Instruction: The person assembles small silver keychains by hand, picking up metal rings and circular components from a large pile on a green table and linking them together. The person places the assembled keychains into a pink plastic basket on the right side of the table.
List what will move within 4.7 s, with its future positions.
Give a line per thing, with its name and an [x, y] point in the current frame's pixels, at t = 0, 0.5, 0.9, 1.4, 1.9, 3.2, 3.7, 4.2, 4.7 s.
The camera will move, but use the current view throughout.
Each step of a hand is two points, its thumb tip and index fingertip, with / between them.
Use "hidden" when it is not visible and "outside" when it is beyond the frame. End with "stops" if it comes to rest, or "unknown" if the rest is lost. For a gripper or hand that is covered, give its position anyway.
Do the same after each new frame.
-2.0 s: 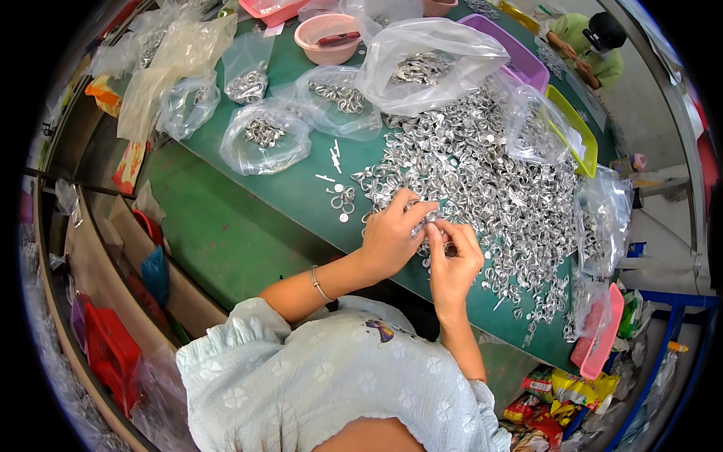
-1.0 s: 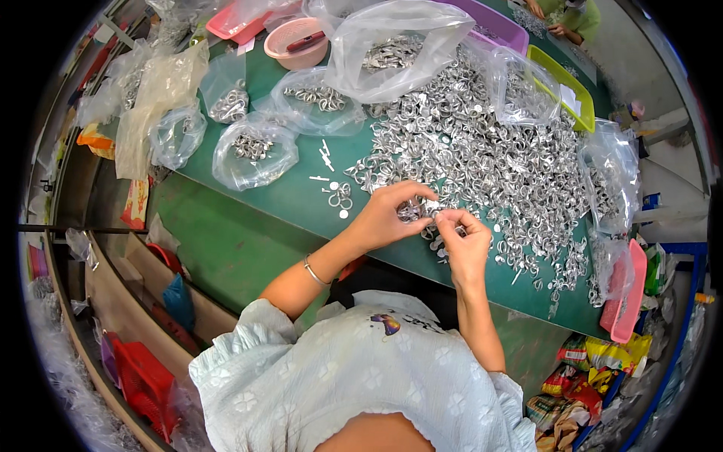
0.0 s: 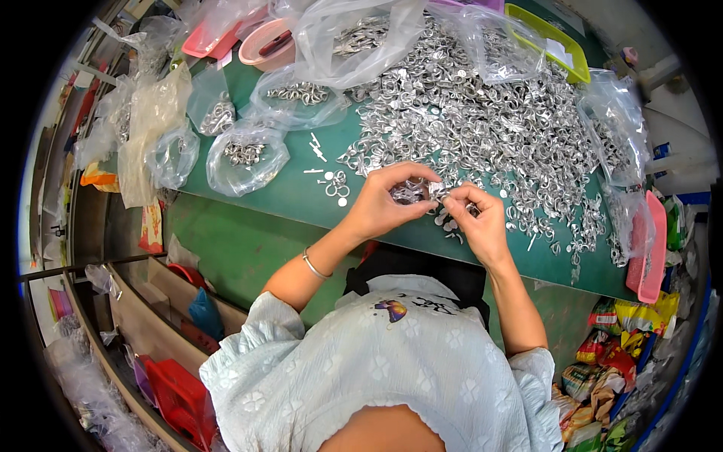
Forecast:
bunch of silver metal rings: [418, 192] [424, 192] [422, 191] [424, 201] [468, 215] hidden hidden hidden hidden
left hand: [431, 210]/[434, 182] [439, 208]/[445, 185] [434, 199]/[438, 179] [421, 178]/[439, 173] [476, 191]/[481, 182] [570, 209]/[587, 202] [507, 224]/[519, 219] [472, 208]/[488, 199] [470, 205]/[490, 192]
right hand: [444, 203]/[444, 205] [457, 205]/[450, 212] [460, 213]/[452, 221] [472, 187]/[465, 164] [467, 222]/[494, 183] [601, 230]/[606, 222] [570, 240]/[583, 228] [511, 224]/[526, 196] [524, 198]/[528, 197]

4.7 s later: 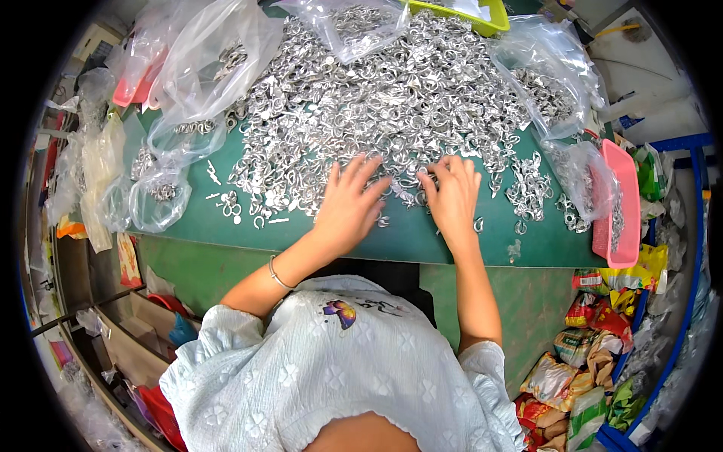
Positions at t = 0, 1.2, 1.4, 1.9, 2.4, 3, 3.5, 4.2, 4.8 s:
bunch of silver metal rings: hidden hidden hidden hidden hidden [353, 158] [359, 171] [372, 187] [373, 182]
left hand: [361, 197]/[378, 179] [311, 178]/[317, 151] [366, 154]/[365, 123] [366, 219]/[377, 196] [378, 189]/[384, 166] [347, 158]/[359, 140] [352, 161]/[361, 155] [370, 182]/[379, 177] [366, 192]/[375, 168]
right hand: [428, 175]/[433, 172] [446, 171]/[448, 158] [415, 145]/[403, 123] [430, 169]/[430, 153] [431, 165]/[429, 173] [421, 168]/[413, 178] [410, 176]/[411, 177] [385, 188]/[381, 182] [393, 181]/[398, 184]

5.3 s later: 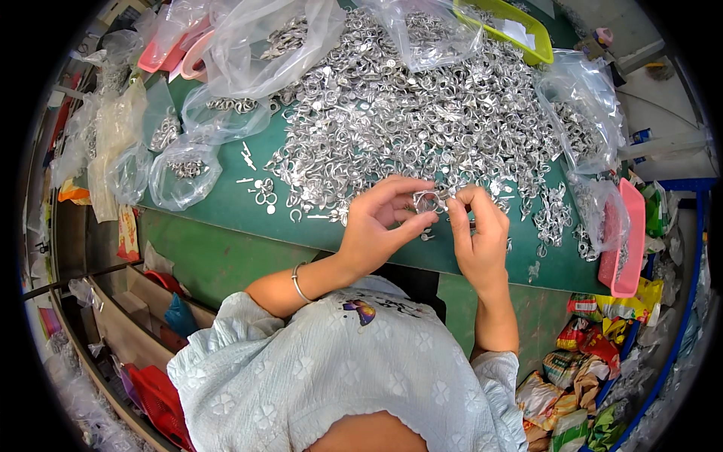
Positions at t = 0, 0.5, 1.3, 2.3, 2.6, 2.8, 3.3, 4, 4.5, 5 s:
bunch of silver metal rings: [429, 201] [432, 219] [391, 220] [456, 187] [459, 191] [459, 196] [459, 197] [428, 199] [423, 201] [426, 218]
left hand: [429, 219]/[431, 185] [430, 234]/[435, 199] [401, 220]/[404, 199] [467, 199]/[469, 166] [463, 181]/[467, 181] [453, 176]/[462, 184] [461, 196]/[466, 187] [442, 212]/[446, 178] [440, 212]/[443, 191] [436, 220]/[443, 211]
right hand: [446, 202]/[457, 207] [443, 221]/[456, 228] [452, 178]/[455, 188] [483, 174]/[472, 190] [476, 190]/[469, 189] [461, 205]/[465, 190] [474, 190]/[474, 200] [449, 206]/[457, 203] [448, 213]/[457, 209] [447, 230]/[457, 222]

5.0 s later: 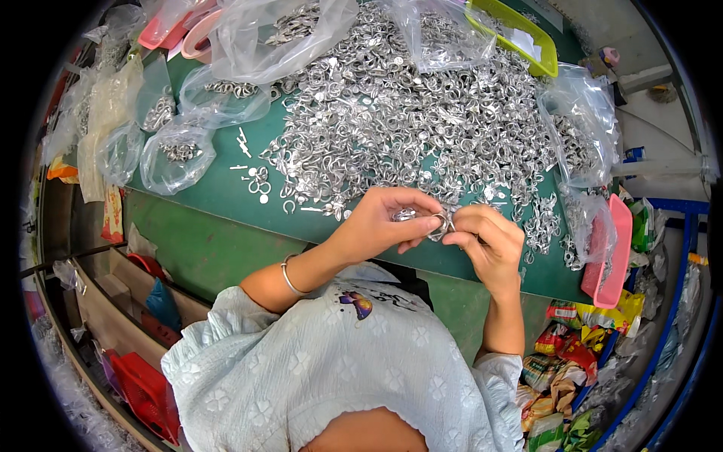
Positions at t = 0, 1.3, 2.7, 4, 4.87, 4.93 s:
bunch of silver metal rings: [425, 219] [392, 246] [370, 252] [357, 242] stops
left hand: [435, 222]/[441, 213] [402, 228]/[416, 235] [385, 230]/[399, 223] [365, 215]/[376, 220] [364, 217]/[378, 220] [367, 219]/[380, 224]
right hand: [444, 232]/[455, 226] [458, 202]/[466, 194] [422, 187]/[429, 177] [423, 172]/[427, 160] [382, 146]/[389, 124] [359, 156]/[364, 131]

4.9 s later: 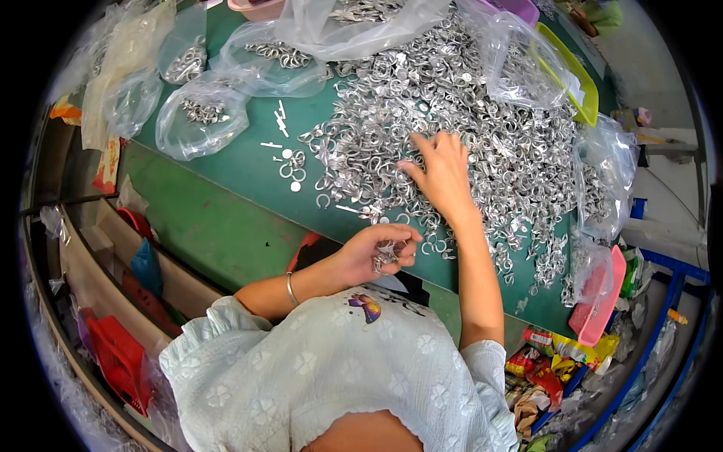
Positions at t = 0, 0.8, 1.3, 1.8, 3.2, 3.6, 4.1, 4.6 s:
bunch of silver metal rings: [386, 254] [372, 237] [368, 209] [359, 194] [365, 259] [371, 259] [387, 256] [392, 253]
left hand: [405, 231]/[417, 240] [383, 209]/[401, 194] [368, 181]/[389, 177] [349, 172]/[370, 157] [372, 227]/[383, 247] [381, 227]/[391, 245] [400, 230]/[411, 239] [401, 229]/[416, 231]
right hand: [404, 163]/[415, 138] [410, 157]/[416, 152] [419, 140]/[420, 131] [383, 147]/[387, 133] [475, 189]/[476, 179] [479, 187]/[484, 182] [478, 181]/[479, 173] [499, 183]/[496, 181]

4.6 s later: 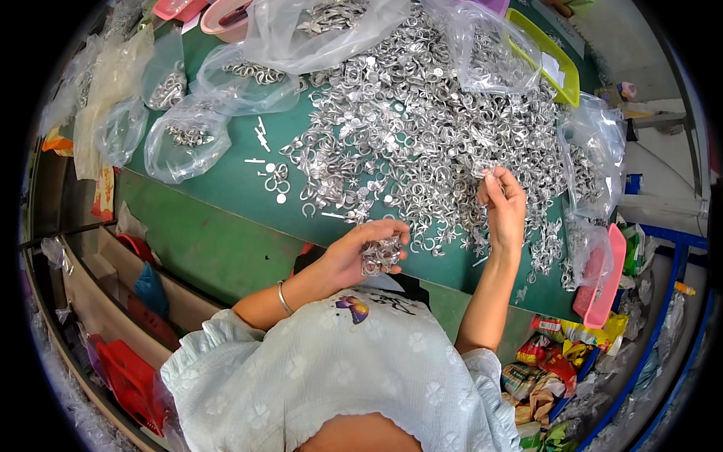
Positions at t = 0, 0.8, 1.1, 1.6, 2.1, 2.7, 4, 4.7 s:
bunch of silver metal rings: [381, 254] [414, 198] [416, 198] [409, 186] [408, 189] [425, 207] [411, 228] [409, 238]
left hand: [387, 229]/[403, 230] [431, 207]/[441, 179] [430, 210]/[433, 199] [430, 203]/[433, 193] [428, 211]/[434, 197] [438, 213]/[435, 211] [418, 199]/[431, 208] [422, 212]/[431, 227]
right hand: [482, 173]/[480, 172] [472, 207]/[457, 204] [470, 203]/[457, 204] [466, 210]/[459, 212] [463, 212]/[454, 209] [452, 220]/[455, 208] [454, 215]/[453, 209] [452, 239]/[451, 232]

